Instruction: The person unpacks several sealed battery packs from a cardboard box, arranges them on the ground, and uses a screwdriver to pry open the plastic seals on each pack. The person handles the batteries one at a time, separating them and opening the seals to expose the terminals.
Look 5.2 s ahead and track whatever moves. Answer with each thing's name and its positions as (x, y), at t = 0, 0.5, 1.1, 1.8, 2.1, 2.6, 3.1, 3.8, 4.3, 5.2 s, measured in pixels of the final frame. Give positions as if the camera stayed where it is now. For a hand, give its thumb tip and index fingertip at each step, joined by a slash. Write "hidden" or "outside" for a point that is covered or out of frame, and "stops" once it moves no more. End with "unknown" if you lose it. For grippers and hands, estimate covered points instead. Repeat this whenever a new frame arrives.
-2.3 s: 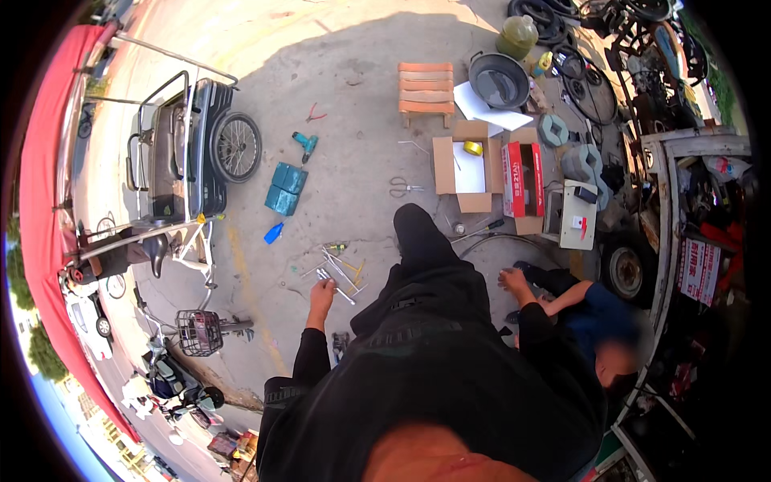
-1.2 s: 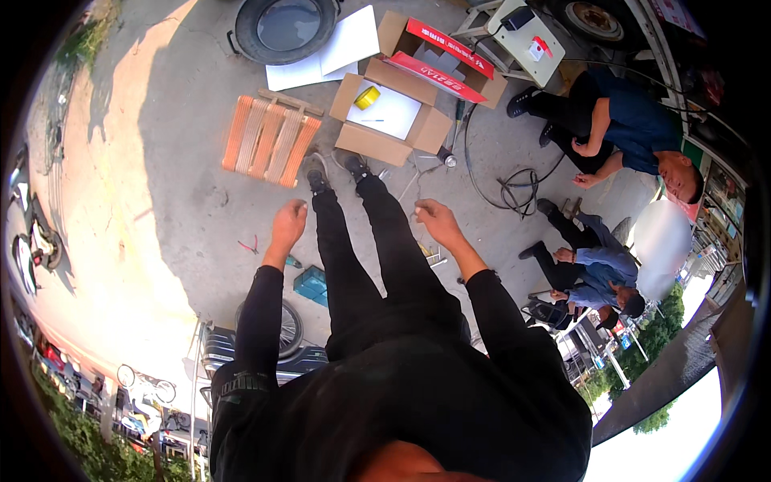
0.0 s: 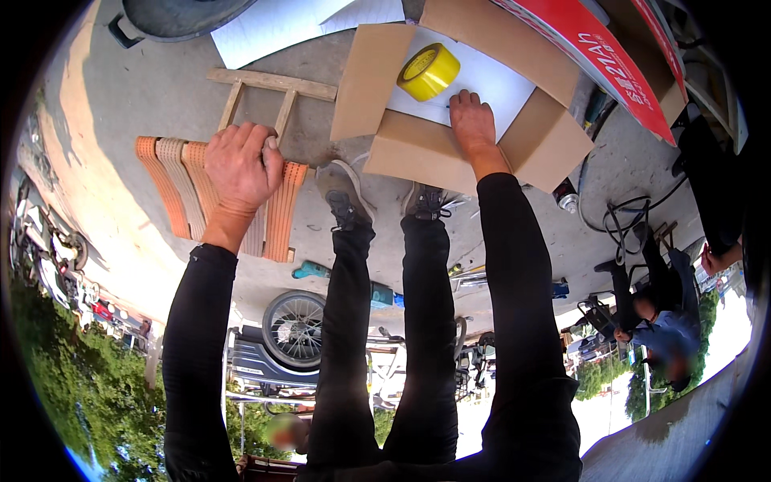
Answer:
yellow tape roll: (429, 71) (432, 70) (697, 183) hidden hidden hidden hidden hidden hidden hidden
folding stool with orange straps: (219, 193) (219, 194) (222, 187) (217, 188) (216, 189) (212, 193) (232, 200) (228, 205) (218, 153) hidden
block of four teal batteries with black tops: (381, 295) (381, 295) (381, 295) (381, 295) (381, 295) (381, 295) (381, 295) (381, 295) (381, 295) (356, 294)
left hand: (268, 139)/(271, 137) (271, 138)/(270, 134) (277, 132)/(273, 129) (268, 143)/(264, 139) (270, 145)/(265, 141) (271, 142)/(267, 140) (260, 119)/(255, 118) (243, 222)/(254, 213) (215, 193)/(216, 178) (370, 298)/(388, 300)
right hand: (459, 112)/(459, 107) (449, 93)/(442, 87) (673, 191)/(668, 186) unknown

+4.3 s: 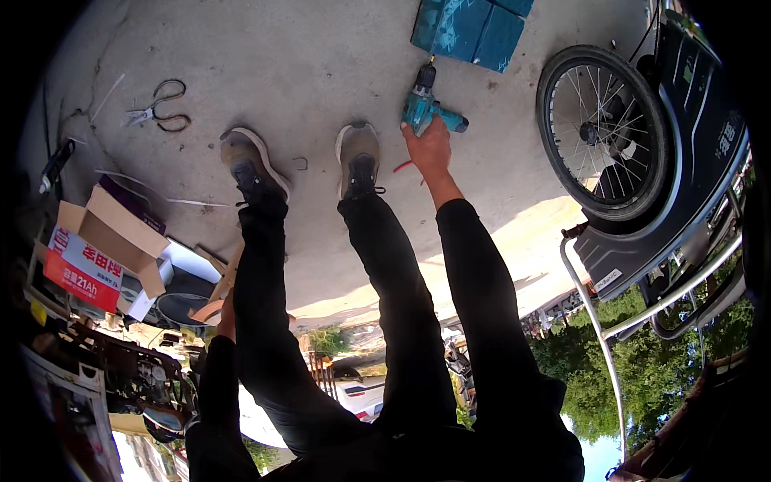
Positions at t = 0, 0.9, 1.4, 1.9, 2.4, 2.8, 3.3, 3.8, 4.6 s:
folding stool with orange straps: (214, 301) hidden hidden hidden hidden hidden hidden hidden (234, 304)
block of four teal batteries with black tops: (470, 24) outside outside outside (427, 5) (431, 4) (356, 6) outside outside
left hand: (251, 287)/(250, 281) outside outside outside outside outside (375, 14)/outside (235, 85)/(231, 66) (248, 87)/(227, 66)
right hand: (406, 124)/(436, 114) (521, 10)/(526, 30) outside/(490, 5) outside/(485, 7) outside outside outside outside outside

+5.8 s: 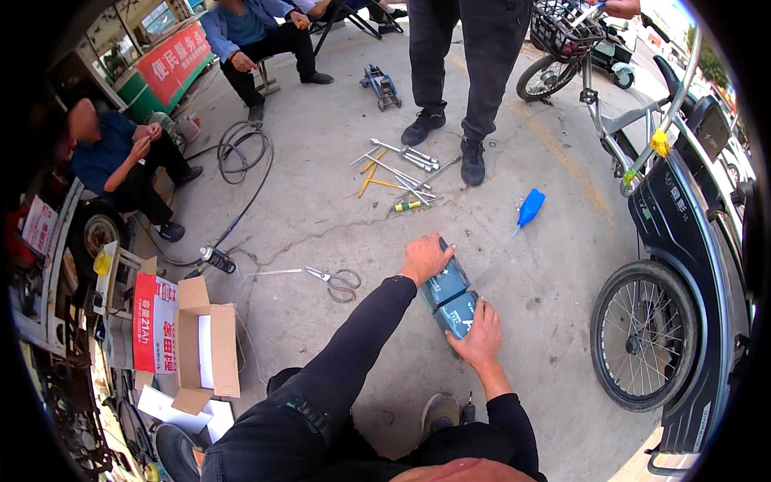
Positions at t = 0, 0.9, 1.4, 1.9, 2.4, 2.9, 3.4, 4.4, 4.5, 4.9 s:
white cigarette with blue filter: hidden (608, 22) (630, 76) (463, 85) (278, 153) (197, 204) (202, 472) outside outside outside
left hand: (455, 250)/(434, 243) (429, 264)/(415, 252) (435, 264)/(423, 246) (368, 163)/(364, 155) (272, 193)/(271, 186) (180, 212)/(183, 207) outside/(202, 480) outside outside outside
right hand: (453, 334)/(485, 300) (615, 15)/(592, 28) (617, 52)/(597, 55) (400, 137)/(404, 127) (297, 181)/(297, 166) (310, 185)/(305, 153) (299, 246)/(294, 232) (326, 241)/(323, 227) (329, 240)/(325, 226) (338, 240)/(335, 227)

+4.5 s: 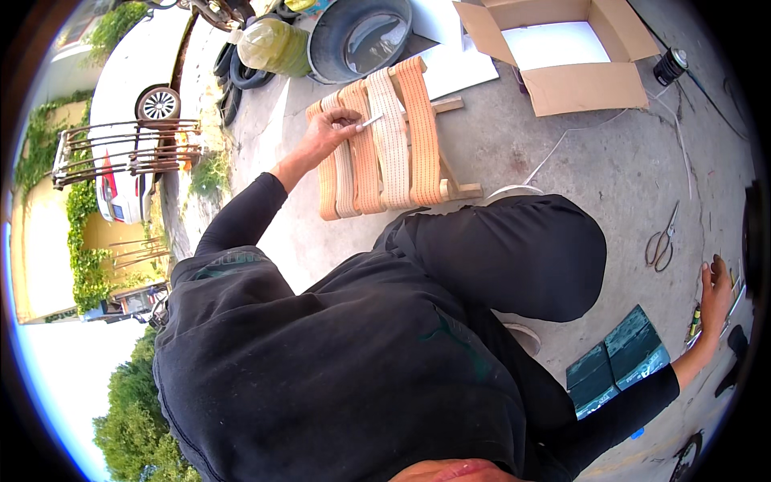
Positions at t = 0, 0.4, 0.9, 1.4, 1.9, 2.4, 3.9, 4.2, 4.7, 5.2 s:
block of four teal batteries with black tops: (614, 361) (614, 361) (614, 361) (607, 366) (608, 362) (607, 336) (605, 312) (611, 314) (609, 317) (606, 307)
left hand: (360, 127)/(359, 120) (346, 70)/(356, 74) (665, 309)/(677, 296) (655, 375)/(659, 359) (649, 383)/(655, 374) (693, 277)/(712, 279) (645, 302)/(649, 284) (651, 294)/(650, 273) (628, 261)/(616, 234) (641, 171)/(646, 160)
right hand: (709, 264)/(718, 254) (707, 279)/(715, 270) (650, 405)/(648, 408) (601, 394)/(591, 397) (582, 373)/(583, 392) (581, 400)/(588, 409) (598, 343)/(598, 346) (619, 343)/(611, 349) (624, 355)/(615, 358) (622, 352)/(614, 353)

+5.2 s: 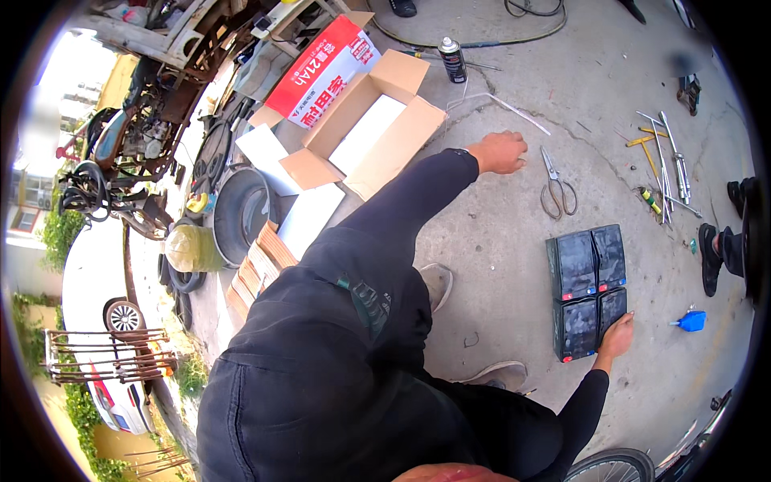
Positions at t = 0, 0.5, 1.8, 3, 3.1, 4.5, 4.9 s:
open brown cardboard box with white foam: (364, 130) (395, 152) (499, 218) (495, 212) (496, 210) (534, 224) (512, 211)
left hand: (522, 167)/(520, 154) (423, 188)/(413, 178) (513, 140)/(508, 134) (468, 182)/(469, 178) (468, 181)/(469, 178) (522, 278)/(561, 268) (497, 234)/(493, 224)
right hand: (631, 311)/(627, 318) (631, 315)/(626, 322) (638, 306)/(639, 308) (613, 305)/(634, 308) (614, 305)/(635, 308) (601, 304)/(623, 297) (634, 349)/(644, 346)

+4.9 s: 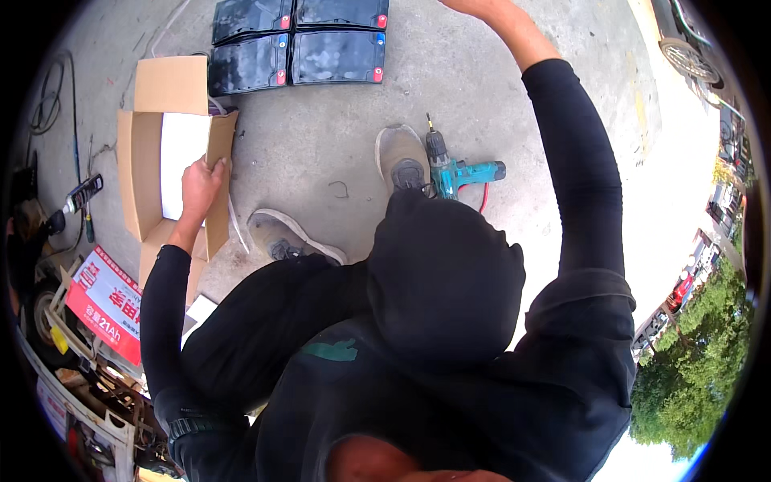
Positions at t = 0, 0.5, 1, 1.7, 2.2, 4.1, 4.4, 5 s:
open brown cardboard box with white foam: (178, 163) (165, 236) (165, 226) (177, 218) (180, 214) (162, 210) stops
teal cordless drill: (452, 170) (455, 178) (456, 165) hidden hidden hidden (435, 137) (435, 137)
metal scissors: hidden (194, 70) (194, 70) (204, 62) (154, 43) hidden (105, 39) hidden
long screwdriver with green and yellow handle: (88, 219) (88, 219) (88, 219) (88, 219) (88, 219) hidden outside (455, 64)
left hand: (222, 159)/(216, 159) (202, 242)/(198, 244) (207, 218)/(202, 220) (217, 193)/(212, 195) (222, 187)/(219, 188) unknown
right hand: outside (470, 194)/(474, 167) (476, 189)/(474, 163) (231, 54)/(230, 43) (172, 47)/(185, 26) (103, 83)/(113, 64) outside (532, 124)/(523, 93)

